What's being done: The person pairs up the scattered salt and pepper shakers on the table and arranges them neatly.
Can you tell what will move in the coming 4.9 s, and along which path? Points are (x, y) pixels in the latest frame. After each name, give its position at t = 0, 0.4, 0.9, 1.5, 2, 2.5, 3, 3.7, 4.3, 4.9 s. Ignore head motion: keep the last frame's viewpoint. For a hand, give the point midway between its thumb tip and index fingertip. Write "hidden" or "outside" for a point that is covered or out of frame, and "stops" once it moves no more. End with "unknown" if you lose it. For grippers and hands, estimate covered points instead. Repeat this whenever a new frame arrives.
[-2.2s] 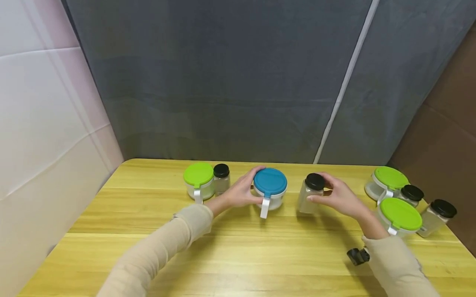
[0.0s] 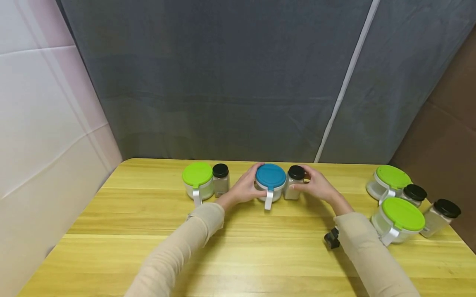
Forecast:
right hand: (281, 176) (281, 176) (281, 177) (281, 177) (283, 176) (293, 174) (308, 174) (337, 184) (365, 190) (400, 190)

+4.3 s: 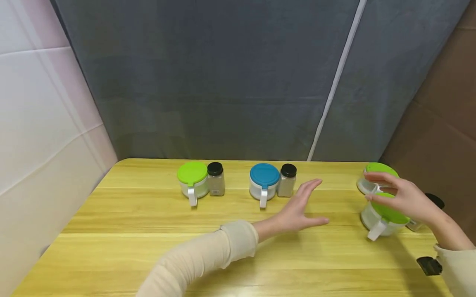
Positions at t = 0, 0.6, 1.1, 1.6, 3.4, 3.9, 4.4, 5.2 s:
left hand: (314, 198) (324, 198) (328, 200) (335, 199) (356, 209) (361, 207) (368, 206) (373, 215)
right hand: (354, 186) (388, 185) (408, 188) (424, 193) (417, 207) (414, 207) (413, 206) unknown

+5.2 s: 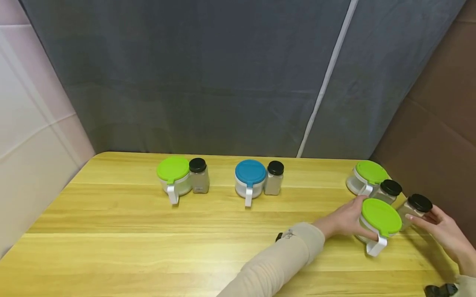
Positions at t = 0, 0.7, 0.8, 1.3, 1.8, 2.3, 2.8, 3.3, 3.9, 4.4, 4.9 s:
green-lidded seasoning pot: (378, 223) (378, 224) (377, 225) (375, 224) (369, 225) (359, 224) (342, 220) (328, 221) (311, 223) (296, 224) (281, 225)
black-capped clear shaker: (412, 212) (412, 212) (412, 212) (411, 213) (414, 214) (415, 217) (407, 215) (397, 216) (383, 218) (373, 221) (360, 223)
left hand: (361, 216) (360, 218) (359, 218) (357, 217) (351, 218) (342, 217) (326, 212) unknown

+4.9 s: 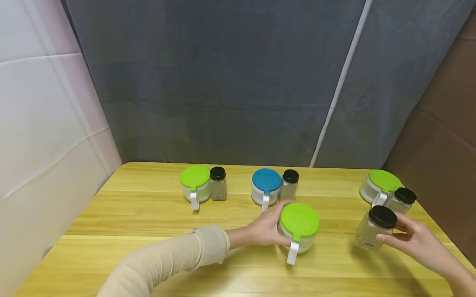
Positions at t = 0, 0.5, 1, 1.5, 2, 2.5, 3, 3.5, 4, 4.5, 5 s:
green-lidded seasoning pot: (298, 228) (283, 225) (270, 228) (255, 227) (237, 224) (217, 222) (204, 224) (192, 225) (182, 224) stops
black-capped clear shaker: (376, 228) (361, 229) (348, 231) (335, 232) (315, 233) (301, 234) (286, 234) (269, 234) (253, 231) (241, 228) (230, 227)
left hand: (284, 220) (270, 218) (257, 221) (243, 220) (225, 218) (205, 216) (193, 219) (180, 220) (171, 220) (167, 220) (167, 220)
right hand: (365, 223) (351, 224) (339, 227) (326, 228) (306, 228) (291, 229) (277, 228) (259, 229) (242, 226) (230, 224) (219, 224)

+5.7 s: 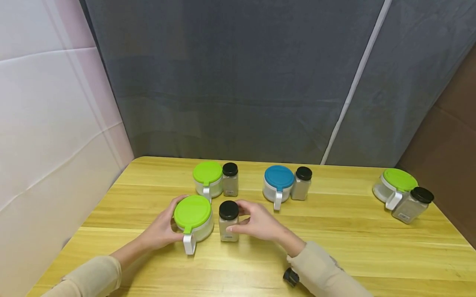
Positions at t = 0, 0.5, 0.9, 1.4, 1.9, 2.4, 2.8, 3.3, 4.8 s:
left hand: (181, 215) (182, 214) (182, 214) (182, 214) (179, 212) (169, 203) (170, 188) (192, 172) (283, 155)
right hand: (218, 217) (214, 215) (210, 215) (210, 215) (210, 216) (221, 213) (239, 210) (263, 208) (334, 193)

